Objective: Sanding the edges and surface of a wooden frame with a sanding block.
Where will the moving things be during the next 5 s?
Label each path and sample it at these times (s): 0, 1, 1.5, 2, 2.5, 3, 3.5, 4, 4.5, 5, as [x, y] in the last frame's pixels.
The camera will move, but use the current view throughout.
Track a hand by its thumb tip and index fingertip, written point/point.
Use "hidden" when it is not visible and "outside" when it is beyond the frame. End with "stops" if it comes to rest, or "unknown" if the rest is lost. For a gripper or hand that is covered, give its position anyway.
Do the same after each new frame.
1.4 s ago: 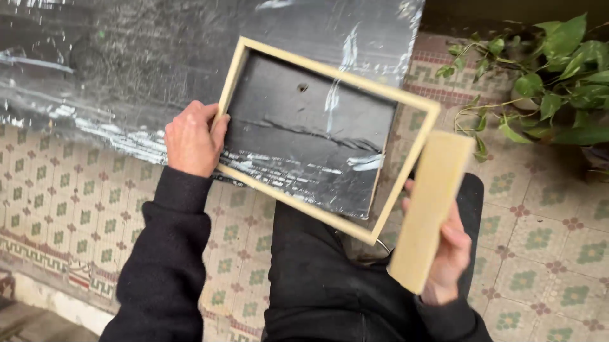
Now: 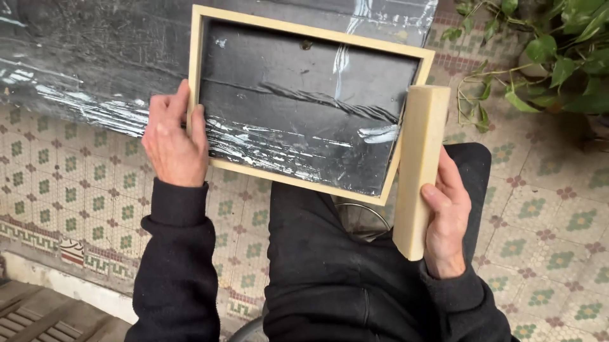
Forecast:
light wooden rectangular frame: [304, 103] [334, 91] [312, 103] [302, 99] [297, 93] [301, 90] [311, 88] [379, 61] [442, 65] [459, 67]
long wooden sanding block: [421, 171] [415, 164] [433, 135] [421, 162] [404, 198] [424, 143] [451, 58] [406, 49] [406, 58] [388, 126]
left hand: [195, 107]/[184, 80] [376, 200]/[395, 164] [377, 201]/[398, 158] [377, 200]/[388, 157] [379, 201]/[389, 154] [377, 199]/[389, 154] [374, 198]/[393, 153] [371, 199]/[384, 157] [369, 200]/[382, 159] [373, 206]/[386, 164]
right hand: [426, 182]/[432, 141] [428, 180]/[444, 139] [415, 149]/[449, 113] [407, 173]/[439, 135] [399, 197]/[425, 162] [412, 145]/[441, 106] [443, 56]/[473, 24] [423, 65]/[451, 22] [429, 83]/[455, 39] [417, 149]/[429, 108]

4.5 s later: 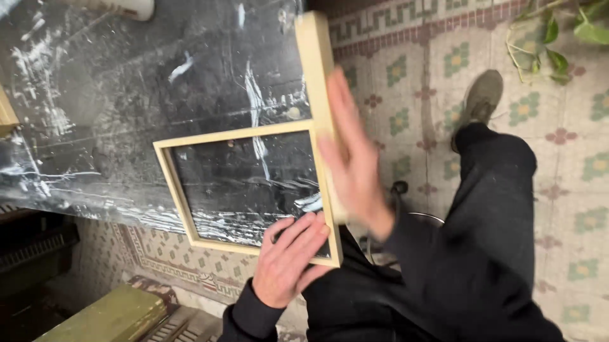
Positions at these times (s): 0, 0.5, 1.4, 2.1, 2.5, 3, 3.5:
light wooden rectangular frame: [252, 194] [219, 228] outside outside outside stops
long wooden sanding block: [322, 116] [328, 185] [377, 127] [376, 29] [355, 39] [319, 58] [262, 88]
left hand: [328, 264]/[323, 225] [324, 275]/[317, 237] outside [64, 137]/[59, 132] [43, 152]/[24, 150] [43, 209]/[35, 206] [226, 269]/[195, 258]
right hand: [325, 153]/[336, 100] [335, 220]/[329, 179] [352, 166]/[360, 89] outside unknown

